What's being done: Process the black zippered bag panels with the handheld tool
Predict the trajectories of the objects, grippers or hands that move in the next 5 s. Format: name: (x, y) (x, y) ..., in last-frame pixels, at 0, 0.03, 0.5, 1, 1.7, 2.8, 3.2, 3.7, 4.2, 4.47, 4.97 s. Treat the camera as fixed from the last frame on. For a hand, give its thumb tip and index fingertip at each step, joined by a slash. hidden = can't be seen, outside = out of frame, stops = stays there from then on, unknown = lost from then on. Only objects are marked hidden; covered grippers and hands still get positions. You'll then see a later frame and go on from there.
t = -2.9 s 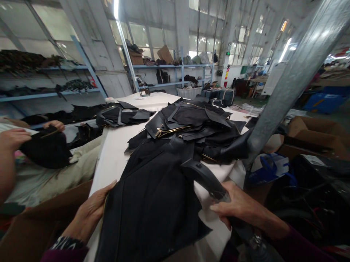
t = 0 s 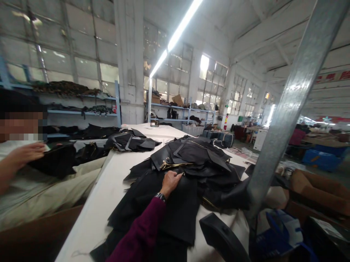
black handheld tool: hidden hidden hidden hidden (207, 213) (233, 240) (206, 216) (192, 187) (186, 193) (195, 184) (198, 198)
black zippered bag panel: (161, 215) (161, 215) (129, 219) (149, 244) (149, 237) (152, 244) (150, 237) (152, 223) (143, 224) (149, 226) (153, 230)
left hand: (181, 174)/(176, 182) (181, 174)/(174, 182) (148, 158)/(138, 169) (166, 193)/(157, 206) (166, 195)/(157, 207) (173, 206)/(170, 216) (161, 198)/(164, 197) (156, 197)/(159, 199) (153, 195)/(157, 195) (164, 204)/(161, 213) (163, 201)/(163, 201)

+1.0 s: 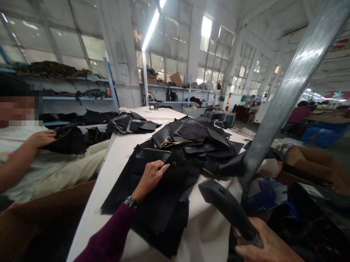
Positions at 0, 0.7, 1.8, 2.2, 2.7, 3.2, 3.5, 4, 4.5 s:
black handheld tool: hidden (205, 177) (226, 195) (204, 179) (192, 157) (186, 162) (194, 154) (197, 166) (184, 171)
black zippered bag panel: (156, 200) (155, 196) (158, 201) (156, 196) (157, 186) (149, 187) (155, 188) (159, 192) (153, 191)
left hand: (168, 164)/(160, 173) (167, 165)/(161, 175) (175, 174)/(173, 181) (163, 168)/(166, 168) (159, 166)/(161, 168) (156, 165)/(160, 166) (167, 172)/(165, 179) (166, 171)/(166, 171) (167, 167)/(171, 166)

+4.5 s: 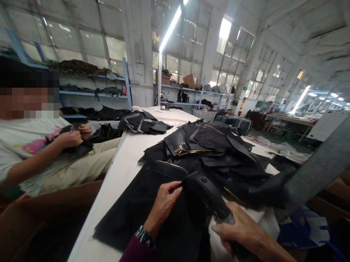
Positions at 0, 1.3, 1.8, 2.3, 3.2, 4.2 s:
black handheld tool: (209, 196) hidden hidden outside outside (236, 196)
black zippered bag panel: (167, 218) (164, 114) (177, 213) (175, 218) (171, 219) (182, 204)
left hand: (184, 186)/(189, 183) (192, 131)/(192, 133) (203, 227)/(210, 206) (191, 211)/(201, 197) (189, 211)/(199, 200) (192, 158)/(194, 159)

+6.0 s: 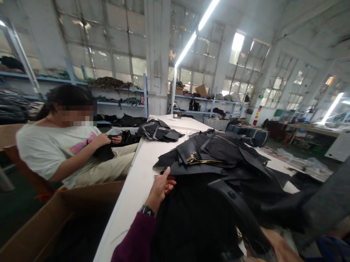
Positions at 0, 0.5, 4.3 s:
black zippered bag panel: (191, 222) (183, 216) (177, 224)
left hand: (172, 168)/(172, 178) (179, 177)/(175, 184) (162, 173)/(165, 177)

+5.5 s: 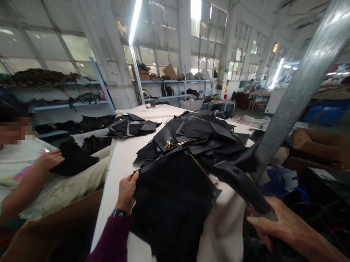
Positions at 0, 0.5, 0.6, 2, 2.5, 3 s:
black handheld tool: (243, 188) (281, 224) (284, 227) hidden hidden (178, 197)
black zippered bag panel: (172, 204) (184, 203) (182, 205) (168, 231) (168, 235) (158, 235)
left hand: (142, 172)/(143, 174) (183, 212)/(175, 192) (197, 222)/(195, 201) (140, 174)/(138, 183) (154, 189)/(156, 185) (143, 190)/(146, 187)
right hand: (245, 218)/(256, 226) outside outside unknown

